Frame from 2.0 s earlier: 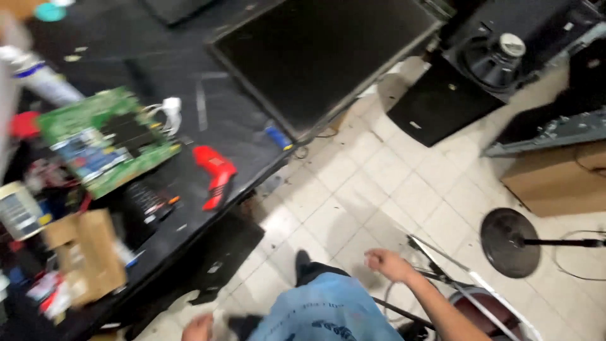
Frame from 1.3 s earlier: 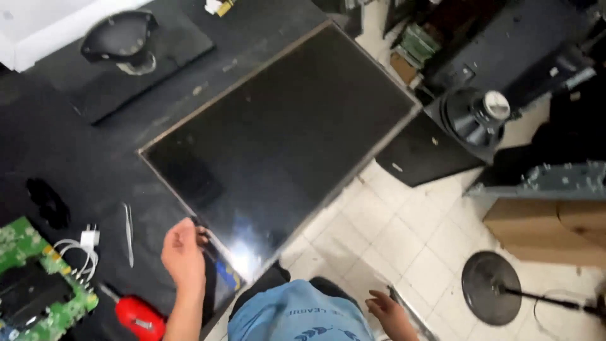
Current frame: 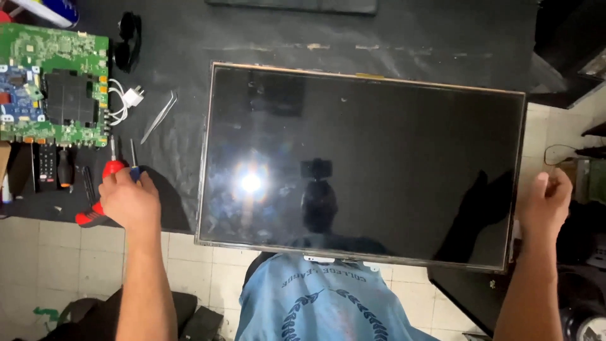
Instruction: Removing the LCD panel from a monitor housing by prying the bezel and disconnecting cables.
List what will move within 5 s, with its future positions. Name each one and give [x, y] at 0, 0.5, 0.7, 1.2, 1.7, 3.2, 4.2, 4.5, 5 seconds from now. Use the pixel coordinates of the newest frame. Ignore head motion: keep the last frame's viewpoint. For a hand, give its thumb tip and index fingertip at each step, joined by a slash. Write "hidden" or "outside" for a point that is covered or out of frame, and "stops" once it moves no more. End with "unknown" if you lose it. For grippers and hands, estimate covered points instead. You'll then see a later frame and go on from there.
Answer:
black glossy LCD panel with green circuit strip: [362, 166] [354, 167] [356, 171] [391, 226] [370, 244] [316, 247] [337, 209] [340, 178] [333, 162]
monitor housing with white backlight sheet: [362, 168] [354, 169] [355, 173] [389, 227] [368, 245] [316, 247] [337, 210] [340, 179] [333, 163]
left hand: [142, 177]/[133, 174] [194, 119]/[197, 144] [210, 84]/[201, 117] [411, 32]/[369, 58] [472, 83]/[428, 77] [184, 262]/[215, 260] [178, 153]/[175, 185] [187, 117]/[180, 151] [142, 151]/[154, 174]
right hand: [543, 177]/[553, 172] [544, 168]/[527, 179] [555, 207]/[508, 208] outside outside outside [536, 224]/[512, 226] [543, 204]/[509, 204] [534, 243]/[538, 235]

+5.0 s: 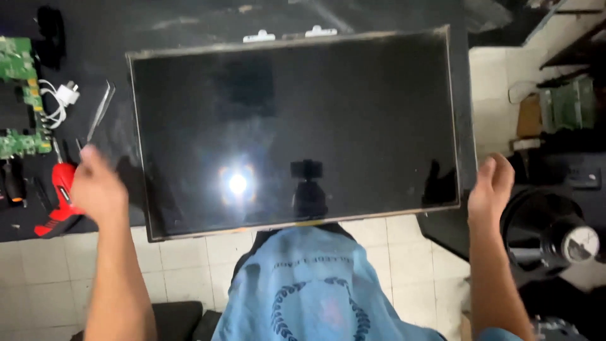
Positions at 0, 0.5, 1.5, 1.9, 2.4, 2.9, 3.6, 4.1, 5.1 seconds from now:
black glossy LCD panel with green circuit strip: [297, 133] [297, 133] [297, 133] [297, 133] [297, 133] [297, 133] [285, 132] [282, 139] [316, 43]
left hand: [86, 151]/[107, 175] [250, 247]/[246, 237] [297, 233]/[294, 247] [289, 235]/[288, 238] [283, 231]/[282, 237] [285, 233]/[284, 240] [288, 230]/[289, 231] [277, 239]/[283, 236] [214, 123]/[252, 127]
right hand: [490, 164]/[494, 158] [338, 233]/[334, 221] [333, 255]/[325, 252] [448, 226]/[441, 209] [499, 216]/[449, 201] [496, 186]/[443, 196] [515, 162]/[464, 187] [517, 162]/[487, 198] [445, 109]/[463, 106]

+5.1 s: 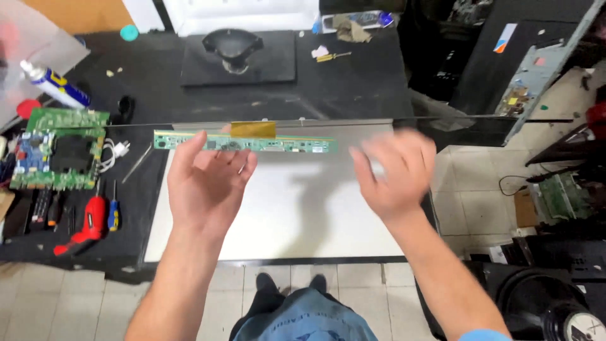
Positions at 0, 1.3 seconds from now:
black glossy LCD panel with green circuit strip: [294, 123] [260, 98]
left hand: [197, 134]/[220, 143] [228, 57]/[227, 62]
right hand: [353, 152]/[364, 151] [307, 61]/[310, 53]

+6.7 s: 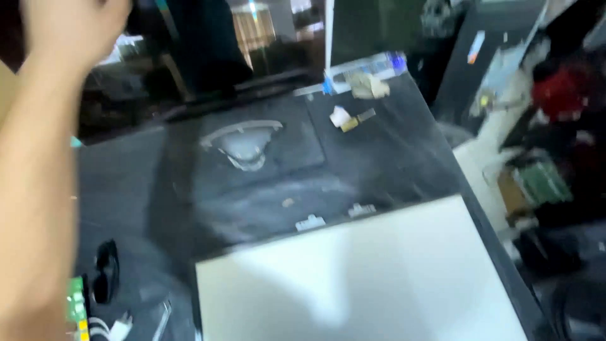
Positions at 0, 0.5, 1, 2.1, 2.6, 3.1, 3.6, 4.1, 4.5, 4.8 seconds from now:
black glossy LCD panel with green circuit strip: [194, 52] [179, 105] stops
left hand: [122, 13]/[102, 31] outside outside outside outside outside outside outside outside outside

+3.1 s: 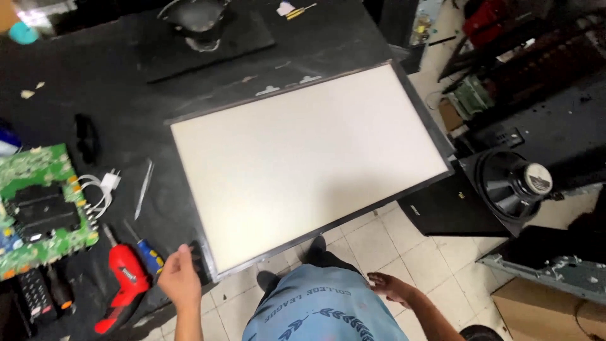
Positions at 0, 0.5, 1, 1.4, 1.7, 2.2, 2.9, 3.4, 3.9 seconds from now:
left hand: [182, 247]/[191, 251] [178, 247]/[187, 258] [176, 249]/[185, 260] [177, 249]/[183, 257] [179, 250]/[186, 259] [178, 251]/[186, 261] [178, 252]/[186, 260] [171, 239]/[182, 241] [156, 192]/[156, 217]
right hand: [366, 286]/[368, 276] [379, 297]/[384, 278] [376, 280]/[379, 276] [383, 289]/[377, 279] [381, 289]/[375, 278] [383, 290]/[372, 282] [383, 294]/[373, 281] [392, 274]/[386, 264] [448, 151]/[445, 150]

